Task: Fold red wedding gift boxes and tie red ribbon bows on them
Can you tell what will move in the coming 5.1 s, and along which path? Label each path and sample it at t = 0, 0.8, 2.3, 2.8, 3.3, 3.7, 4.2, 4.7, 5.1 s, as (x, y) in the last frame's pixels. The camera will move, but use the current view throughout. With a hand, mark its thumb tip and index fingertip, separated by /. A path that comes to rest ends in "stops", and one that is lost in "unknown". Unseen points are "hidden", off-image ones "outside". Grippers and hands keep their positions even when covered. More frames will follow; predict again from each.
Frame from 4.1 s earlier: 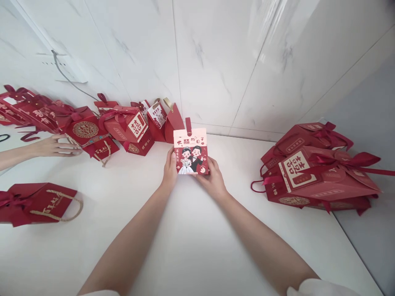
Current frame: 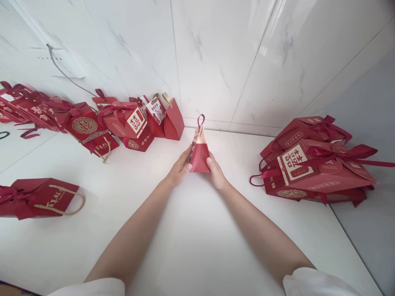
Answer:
red gift box with cartoon bride and groom: (199, 154) (195, 146) (199, 157) (199, 157) (205, 151) (203, 156) (199, 156) (202, 155) (202, 155)
left hand: (191, 163)/(195, 146) (182, 152)/(183, 139) (207, 175)/(191, 145) unknown
right hand: (207, 158)/(202, 147) (200, 164)/(212, 144) (208, 160)/(208, 151) (205, 160)/(206, 146) unknown

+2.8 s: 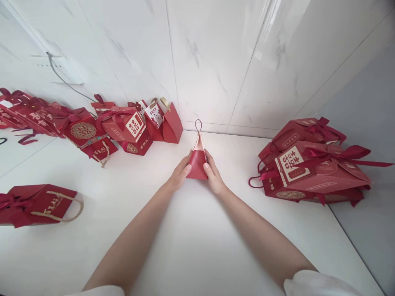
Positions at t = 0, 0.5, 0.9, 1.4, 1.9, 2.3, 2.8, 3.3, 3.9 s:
red gift box with cartoon bride and groom: (198, 160) (204, 155) (202, 160) (198, 160) (201, 158) (201, 159) (202, 157) (202, 151) hidden

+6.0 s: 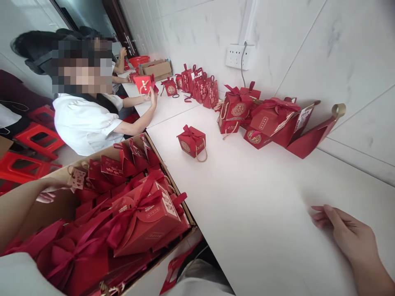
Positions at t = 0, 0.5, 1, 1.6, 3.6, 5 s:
red window gift box with gold strap: (312, 136) (312, 136) (312, 136) (323, 120) (313, 211) (312, 209)
right hand: (323, 206)/(315, 210) (320, 203)/(311, 206) (325, 201)/(308, 204) (324, 193)/(306, 198) outside/(394, 229) (385, 219)/(369, 220)

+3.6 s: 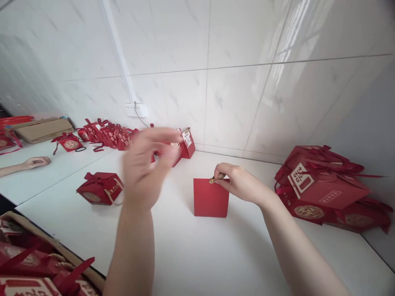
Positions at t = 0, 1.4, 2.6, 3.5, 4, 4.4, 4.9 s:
left hand: (180, 152)/(186, 140) (137, 135)/(111, 129) (212, 186)/(205, 186) (212, 181)/(216, 184) (211, 181)/(211, 184) (210, 180)/(211, 182) (222, 181)/(220, 184)
right hand: (221, 179)/(220, 181) (218, 178)/(215, 183) (219, 181)/(213, 183) (227, 180)/(229, 181) (232, 180)/(230, 183) (236, 180)/(237, 184) (229, 181)/(227, 184)

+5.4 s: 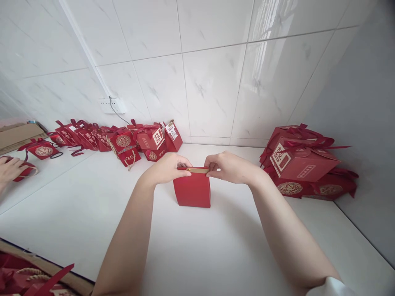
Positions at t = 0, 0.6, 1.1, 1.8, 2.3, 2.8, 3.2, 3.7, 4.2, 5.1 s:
red window gift box with gold strap: (193, 188) (194, 187) (207, 182) (209, 181) (210, 182) (209, 181) (209, 181) (209, 183) (204, 185) (204, 185)
left hand: (192, 173)/(194, 174) (185, 176)/(192, 159) (193, 169)/(194, 169) (195, 165)/(190, 171) (191, 169)/(189, 175) unknown
right hand: (212, 173)/(208, 175) (204, 172)/(198, 158) (212, 165)/(200, 159) (208, 164)/(190, 163) (202, 165)/(191, 166) (295, 135)/(299, 128) (223, 162)/(218, 160) (213, 165)/(209, 170) (209, 170)/(209, 172) (207, 170)/(207, 173)

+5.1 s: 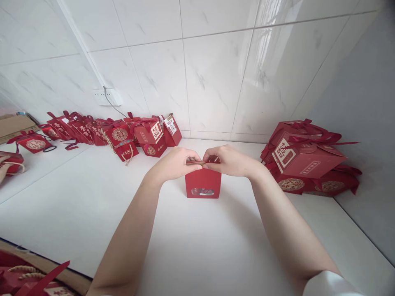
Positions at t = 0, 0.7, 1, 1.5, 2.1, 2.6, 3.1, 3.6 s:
red window gift box with gold strap: (203, 181) (203, 180) (202, 181) (202, 180) (201, 181) (201, 157) (200, 157) (198, 159)
left hand: (201, 166)/(202, 168) (200, 164)/(200, 167) (200, 164)/(198, 168) (200, 163)/(199, 166) (200, 164)/(200, 166) (193, 146)/(190, 140) (188, 155)/(192, 154) (190, 156)/(183, 141)
right hand: (208, 165)/(207, 168) (210, 163)/(205, 167) (206, 161)/(208, 166) (210, 159)/(204, 164) (205, 163)/(204, 165) (209, 142)/(210, 135) (212, 153)/(206, 155) (210, 156)/(204, 154)

